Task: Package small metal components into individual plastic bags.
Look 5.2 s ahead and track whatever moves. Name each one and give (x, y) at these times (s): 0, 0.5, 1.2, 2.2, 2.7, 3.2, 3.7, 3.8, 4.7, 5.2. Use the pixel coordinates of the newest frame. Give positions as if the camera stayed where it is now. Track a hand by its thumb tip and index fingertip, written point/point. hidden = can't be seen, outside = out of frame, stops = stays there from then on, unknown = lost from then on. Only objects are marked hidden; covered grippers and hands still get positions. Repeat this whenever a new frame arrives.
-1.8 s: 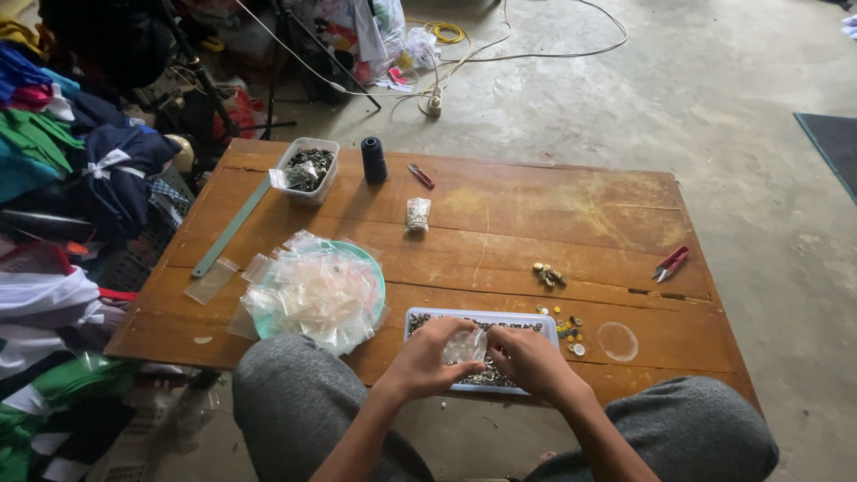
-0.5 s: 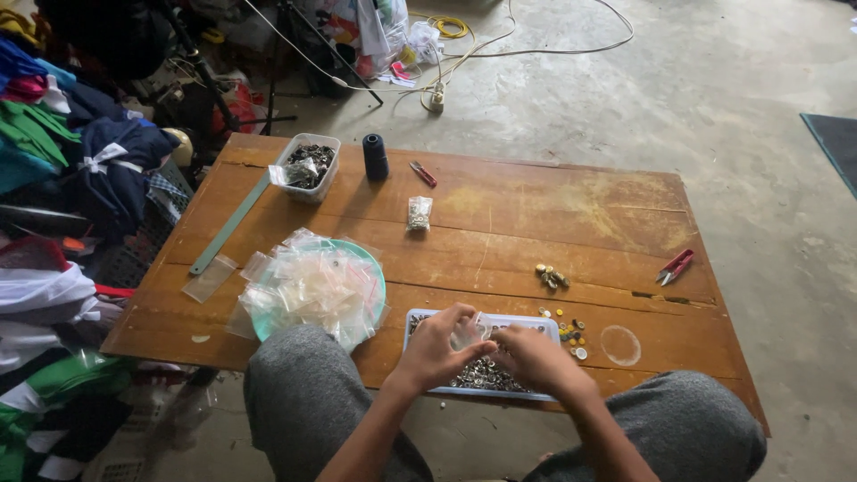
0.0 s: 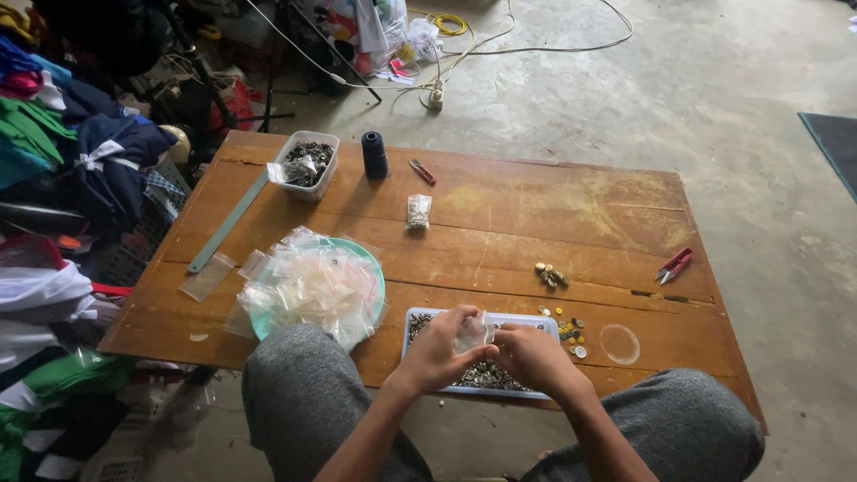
left hand: (496, 352)/(479, 317) (488, 352)/(474, 326) (487, 347)/(475, 322) (492, 364)/(477, 333) (494, 366)/(478, 335) (490, 352)/(473, 332) (486, 344)/(475, 327) stops
right hand: (485, 351)/(498, 356) (487, 337)/(486, 331) (480, 361)/(477, 336) (497, 347)/(488, 344) (488, 349)/(486, 341) (486, 357)/(482, 331) (482, 359)/(478, 353) (483, 353)/(490, 351) (494, 331)/(496, 327) (483, 343)/(488, 330)

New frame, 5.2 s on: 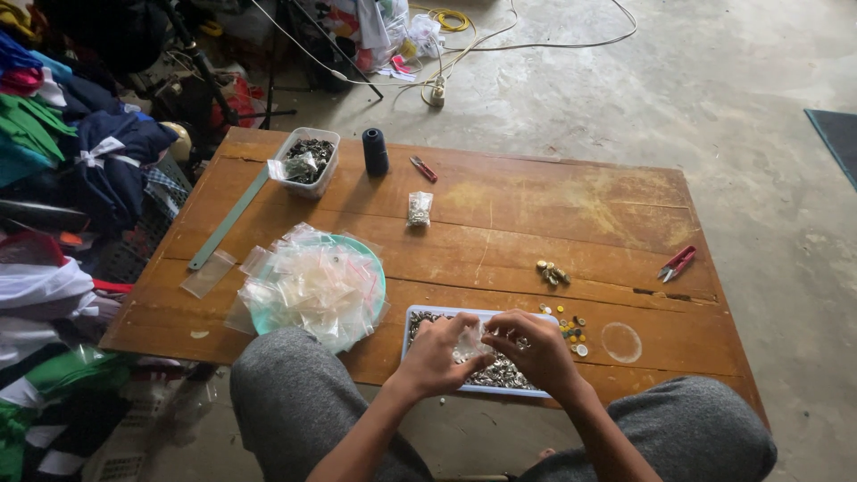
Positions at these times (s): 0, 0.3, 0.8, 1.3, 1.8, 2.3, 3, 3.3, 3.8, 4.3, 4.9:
small clear plastic zip bag: (469, 341) (468, 343) (482, 343) (490, 343) (484, 352) (484, 354) (486, 348) (479, 339) (475, 343) (471, 332) (477, 337)
left hand: (493, 360)/(479, 329) (492, 357)/(475, 327) (484, 367)/(488, 333) (489, 372)/(491, 348) (486, 371)/(483, 369) (485, 371)/(484, 372) (484, 381)/(480, 363) (490, 373)/(479, 321) (494, 365)/(486, 335) (496, 352)/(479, 318) (499, 352)/(486, 325)
right hand: (483, 343)/(489, 331) (480, 353)/(482, 344) (493, 342)/(486, 333) (501, 339)/(492, 331) (498, 349)/(486, 347) (497, 351)/(485, 344) (501, 354)/(483, 339) (503, 353)/(481, 329) (499, 350)/(501, 354) (509, 341)/(502, 328) (502, 350)/(502, 343)

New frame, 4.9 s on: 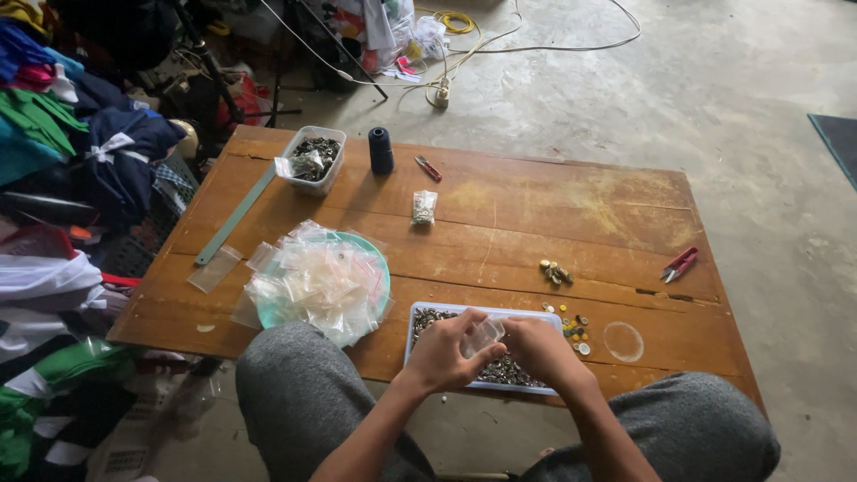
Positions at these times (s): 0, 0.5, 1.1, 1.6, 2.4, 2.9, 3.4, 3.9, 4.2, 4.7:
left hand: (503, 351)/(489, 324) (500, 357)/(483, 323) (494, 359)/(479, 328) (499, 347)/(482, 314) (496, 333)/(501, 324) (508, 354)/(496, 349) (510, 344)/(505, 326) (510, 334)/(513, 324) (511, 332)/(507, 322) (500, 334)/(507, 323)
right hand: (505, 349)/(505, 342) (512, 342)/(505, 343) (509, 340)/(514, 341) (496, 356)/(504, 354) (515, 338)/(516, 334) (501, 343)/(501, 340) (512, 331)/(514, 335) stops

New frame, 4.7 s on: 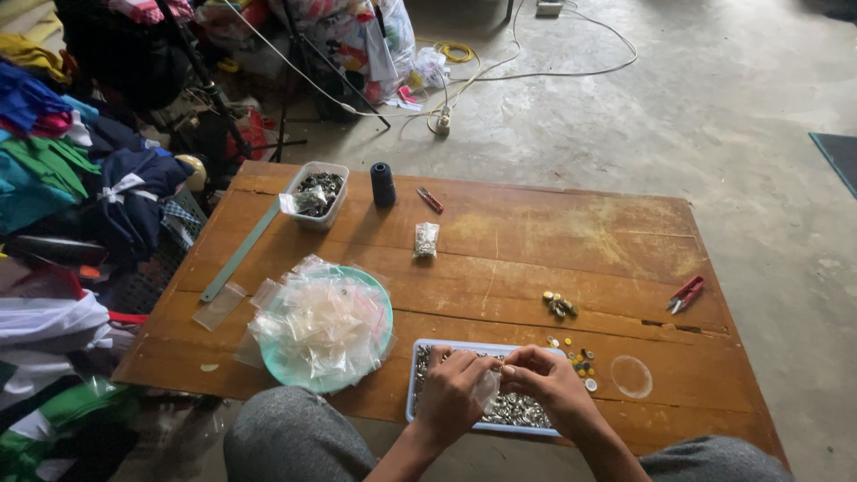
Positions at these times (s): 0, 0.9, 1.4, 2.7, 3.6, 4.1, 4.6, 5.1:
small clear plastic zip bag: (485, 388) (473, 372) (474, 368) (500, 382) (488, 379) (493, 383) (491, 384) (496, 390)
left hand: (493, 376)/(500, 366) (502, 368)/(500, 370) (503, 366)/(496, 364) (514, 385)/(499, 375) (513, 396)/(506, 379) (510, 406)/(510, 384) (522, 406)/(518, 385) (514, 411)/(514, 387)
right hand: (504, 370)/(507, 369) (503, 373)/(496, 366) (507, 367)/(503, 364) (495, 389)/(496, 384) (501, 390)/(507, 388) (511, 389)/(514, 397) (525, 406)/(499, 383) (531, 422)/(482, 391)

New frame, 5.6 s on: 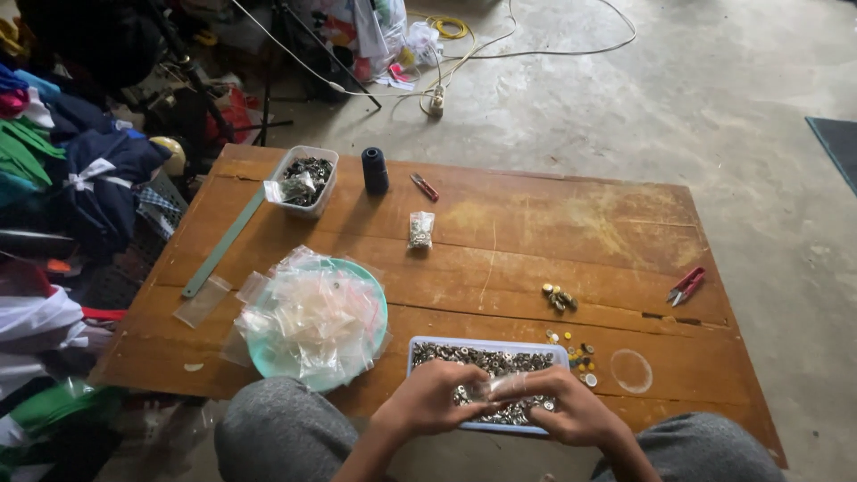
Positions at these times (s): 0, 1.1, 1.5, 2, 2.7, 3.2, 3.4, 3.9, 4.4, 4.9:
small clear plastic zip bag: (498, 387) (507, 389) (501, 380) (486, 380) (472, 366) (471, 369) (469, 373) (468, 368) stops
left hand: (495, 413)/(489, 388) (494, 410)/(503, 379) (484, 397)/(493, 373) (494, 397)/(494, 368) (484, 387)/(481, 354) (485, 384)/(482, 353) (485, 384)/(487, 357) (484, 380)/(480, 354) (487, 377)/(480, 355) (495, 380)/(484, 351)
right hand: (534, 415)/(488, 400) (537, 407)/(506, 409) (512, 392)/(502, 401) (511, 397)/(484, 372) (536, 382)/(525, 369) (502, 379)/(500, 361) (513, 371)/(505, 360) (516, 367)/(512, 358) (510, 369)/(508, 361) (507, 366)/(506, 356)

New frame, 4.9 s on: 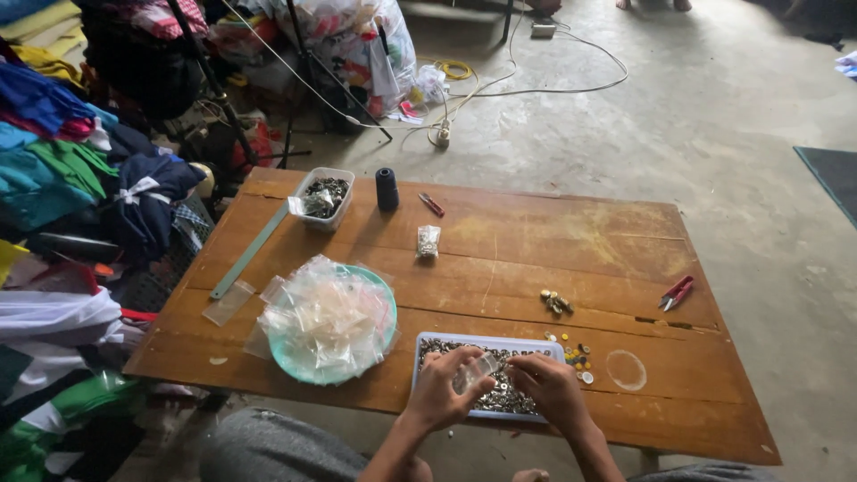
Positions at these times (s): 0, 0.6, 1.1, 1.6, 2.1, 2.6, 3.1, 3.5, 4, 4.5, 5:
left hand: (495, 383)/(486, 358) (503, 399)/(491, 381) (494, 383)/(487, 365) (493, 380)/(483, 357) (498, 387)/(489, 364) (503, 394)/(492, 367) (499, 389)/(491, 367) (493, 382)/(486, 357) (495, 381)/(485, 357) (495, 386)/(487, 364) (500, 386)/(488, 364)
right hand: (508, 374)/(507, 364) (486, 364)/(489, 352) (485, 363)/(487, 355) (493, 391)/(495, 386) (494, 389)/(489, 380) (498, 372)/(497, 366) (502, 367)/(504, 357) (488, 386)/(494, 382) (505, 381)/(504, 371) (507, 366)/(509, 355) (509, 367)/(505, 351)

